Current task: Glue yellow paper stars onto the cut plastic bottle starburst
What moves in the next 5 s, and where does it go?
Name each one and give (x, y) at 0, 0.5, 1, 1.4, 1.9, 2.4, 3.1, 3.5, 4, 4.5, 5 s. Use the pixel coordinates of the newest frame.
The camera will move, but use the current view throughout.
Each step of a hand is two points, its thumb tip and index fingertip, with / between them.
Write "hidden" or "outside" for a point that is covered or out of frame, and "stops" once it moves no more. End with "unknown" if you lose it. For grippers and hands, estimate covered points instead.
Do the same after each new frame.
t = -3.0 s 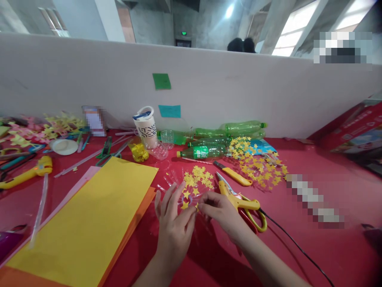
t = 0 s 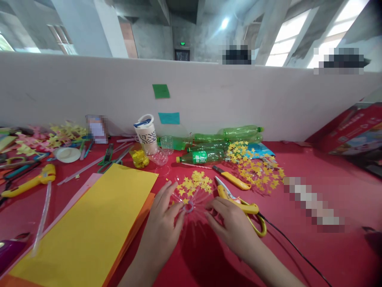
left hand: (181, 210)/(185, 206) (180, 210)/(185, 208) (189, 209)/(191, 204) (192, 201)/(195, 205) (185, 212)/(184, 195) (187, 216)/(192, 206) (193, 222)/(196, 211) (191, 216)/(196, 215) (190, 217)/(196, 220) (189, 218)/(197, 217) (191, 215)/(197, 216)
right hand: (209, 212)/(207, 215) (213, 196)/(211, 204) (213, 199)/(208, 207) (211, 211)/(201, 207) (204, 203)/(194, 197) (203, 211)/(199, 215) (204, 215)/(201, 217) (204, 214)/(200, 213) (204, 219)/(200, 218) (203, 219)/(200, 219) (202, 222)/(199, 223)

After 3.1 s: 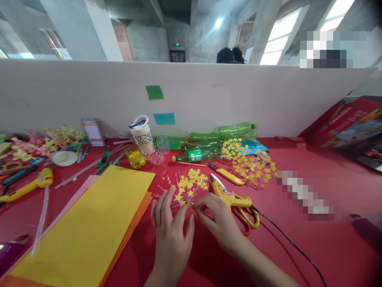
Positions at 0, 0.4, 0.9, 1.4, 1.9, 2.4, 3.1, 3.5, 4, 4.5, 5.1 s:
left hand: (188, 216)/(190, 206) (186, 212)/(191, 210) (185, 212)/(191, 215) (184, 213)/(192, 212) (186, 211)/(192, 211) (188, 211)/(193, 211) (188, 212)/(194, 211) (186, 213)/(193, 206) (188, 210)/(192, 202) (185, 213)/(186, 211) (162, 195)/(160, 193)
right hand: (198, 209)/(195, 211) (198, 209)/(194, 207) (198, 213)/(194, 212) (197, 213)/(194, 213) (196, 216)/(193, 217) (198, 212)/(195, 217) (199, 215)/(195, 213) (199, 215)/(198, 216) (203, 213)/(203, 214) (202, 214)/(201, 214) (198, 211)/(195, 213)

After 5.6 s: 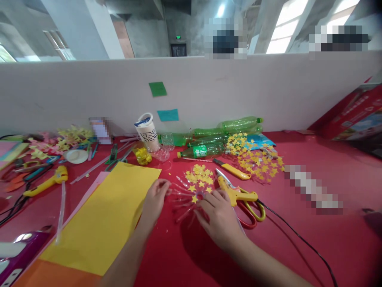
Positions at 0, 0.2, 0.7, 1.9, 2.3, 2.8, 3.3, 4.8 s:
clear plastic bottle starburst: (198, 198) (199, 197) (199, 195) (200, 192) (194, 195) (190, 199) (190, 194) (192, 197)
left hand: (170, 184)/(170, 185) (184, 200)/(185, 193) (195, 198)/(195, 201) (180, 186)/(179, 181) (176, 191)/(172, 186) (165, 198)/(162, 191) (165, 197)/(165, 192) (187, 176)/(188, 178)
right hand: (197, 209)/(199, 212) (200, 208)/(199, 210) (204, 207)/(204, 212) (228, 187)/(222, 184) (209, 204)/(204, 201) (218, 181)/(215, 182) (195, 172)/(195, 169) (196, 172)/(191, 167)

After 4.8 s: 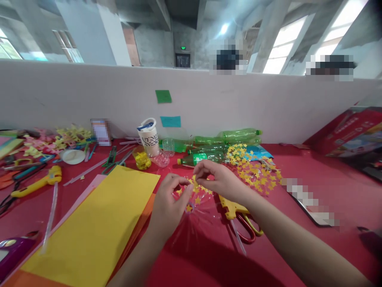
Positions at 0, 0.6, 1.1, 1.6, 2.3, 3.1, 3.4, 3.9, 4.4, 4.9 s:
yellow glue gun with black cord: (230, 207) (230, 205) (235, 202) (231, 206) (230, 206) (231, 193) (232, 205) (235, 205) stops
yellow paper star: (193, 180) (180, 183) (191, 184) (191, 185) (194, 184) (189, 186) (196, 192) (202, 200) hidden hidden
left hand: (190, 185)/(191, 187) (181, 184)/(179, 188) (191, 185)/(191, 190) (191, 186)/(193, 191) (192, 186)/(194, 191) (189, 187)/(189, 192) (197, 193)/(196, 199) (202, 198)/(199, 205) (184, 197)/(185, 197) (191, 213)/(193, 207)
right hand: (199, 182)/(195, 177) (245, 213)/(233, 205) (224, 211)/(226, 213) (222, 214)/(219, 214) (222, 214)/(220, 212) (239, 204)/(233, 200) (244, 213)/(231, 202) (210, 207)/(207, 207) (219, 201)/(217, 204) (208, 206)/(207, 206)

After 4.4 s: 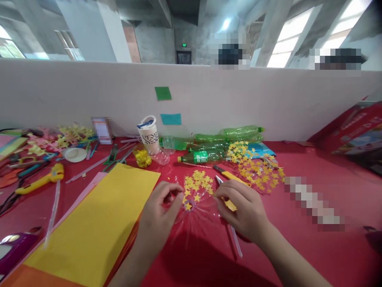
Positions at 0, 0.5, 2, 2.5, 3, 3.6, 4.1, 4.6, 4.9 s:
left hand: (181, 195)/(182, 195) (188, 212)/(191, 206) (192, 209)/(196, 208) (192, 210)/(197, 211) stops
right hand: (217, 200)/(214, 203) (206, 204)/(205, 205) (199, 206)/(201, 209) (200, 206)/(202, 208) (199, 206)/(203, 206) (200, 206)/(201, 207) stops

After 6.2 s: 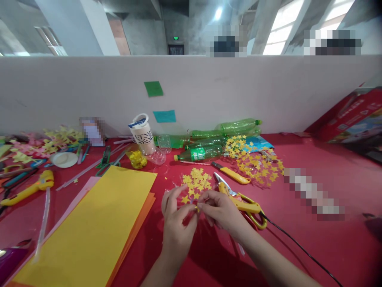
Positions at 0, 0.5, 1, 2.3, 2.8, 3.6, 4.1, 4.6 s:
clear plastic bottle starburst: (192, 201) (192, 201) (193, 201) (198, 200) (197, 201) (186, 207) (177, 214) (177, 213)
yellow paper star: (198, 209) (196, 208) (199, 201) hidden hidden hidden hidden hidden
left hand: (192, 208)/(198, 211) (194, 209)/(198, 212) (192, 212)/(197, 202) (193, 210)/(197, 200) (164, 195)/(163, 184) (165, 201)/(162, 195) (152, 201)/(152, 193) (141, 208)/(140, 208)
right hand: (198, 204)/(199, 206) (197, 205)/(200, 207) (203, 200)/(199, 202) (213, 204)/(207, 204) (218, 195)/(212, 191) (209, 215)/(204, 220) (200, 221)/(197, 223) (175, 238)/(180, 230)

